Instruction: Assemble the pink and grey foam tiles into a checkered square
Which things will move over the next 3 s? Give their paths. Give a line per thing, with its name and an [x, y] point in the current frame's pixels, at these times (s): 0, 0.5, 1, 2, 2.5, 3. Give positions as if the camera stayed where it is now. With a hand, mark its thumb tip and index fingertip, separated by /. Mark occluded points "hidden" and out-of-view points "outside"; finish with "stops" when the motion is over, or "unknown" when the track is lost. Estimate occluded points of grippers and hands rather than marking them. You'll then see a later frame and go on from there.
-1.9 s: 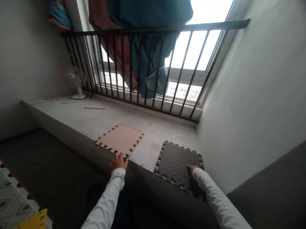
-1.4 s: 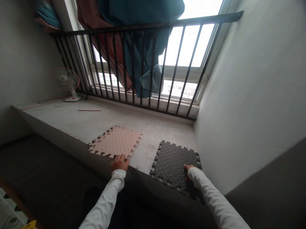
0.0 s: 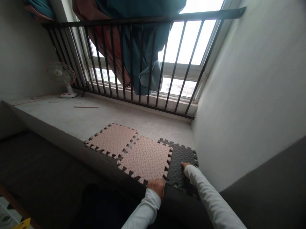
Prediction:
grey foam tile: [180, 163] [174, 162] [174, 162] [175, 162] [173, 162] [174, 159]
pink foam tile: [147, 158] [139, 150] [139, 147] stops
left hand: [161, 187]/[163, 181] [151, 171]/[154, 167] [148, 169]/[152, 164] [149, 167]/[151, 163] [149, 170]/[151, 164] [151, 171]/[151, 163]
right hand: [185, 178]/[181, 163] [185, 178]/[181, 163] [185, 179]/[181, 165] [185, 178]/[181, 164] [185, 178]/[181, 165] [174, 170]/[173, 162]

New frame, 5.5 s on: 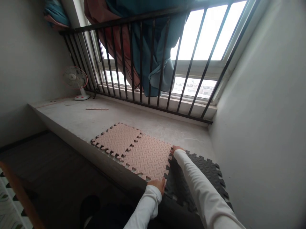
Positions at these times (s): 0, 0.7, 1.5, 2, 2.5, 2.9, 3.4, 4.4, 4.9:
pink foam tile: [118, 138] [117, 138] [161, 160] [161, 160] [160, 160] [161, 156] [180, 151] [193, 143] [192, 142]
left hand: [164, 185]/[165, 178] [122, 156]/[120, 155] [187, 200]/[190, 196] unknown
right hand: [169, 153]/[172, 150] [177, 166]/[176, 160] [197, 213]/[192, 203] outside/[198, 220] [171, 199]/[169, 190] [172, 181]/[170, 177] [196, 172]/[195, 167] [207, 158]/[205, 155] [206, 156]/[203, 154]

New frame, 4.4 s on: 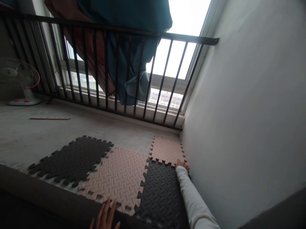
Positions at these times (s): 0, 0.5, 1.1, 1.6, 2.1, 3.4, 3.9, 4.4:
right hand: [179, 164]/[177, 162] [178, 162]/[176, 161] [172, 165]/[176, 163] [158, 165]/[163, 160] [151, 163]/[156, 157] unknown

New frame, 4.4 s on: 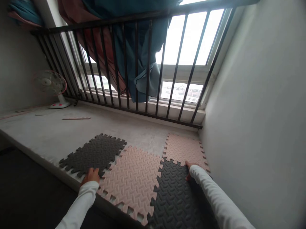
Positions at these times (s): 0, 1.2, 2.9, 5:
grey foam tile: [96, 155] [151, 139] stops
left hand: [96, 174]/[99, 171] [162, 153]/[165, 153] [164, 163]/[159, 154] [142, 160]/[137, 150]

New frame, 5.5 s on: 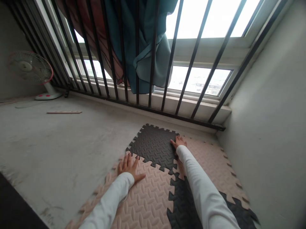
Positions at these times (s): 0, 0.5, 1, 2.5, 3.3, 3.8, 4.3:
right hand: [170, 140]/[176, 137] [170, 141]/[176, 138] [170, 139]/[177, 137] [153, 162]/[160, 150] [217, 208]/[219, 193] [216, 212]/[217, 196] outside

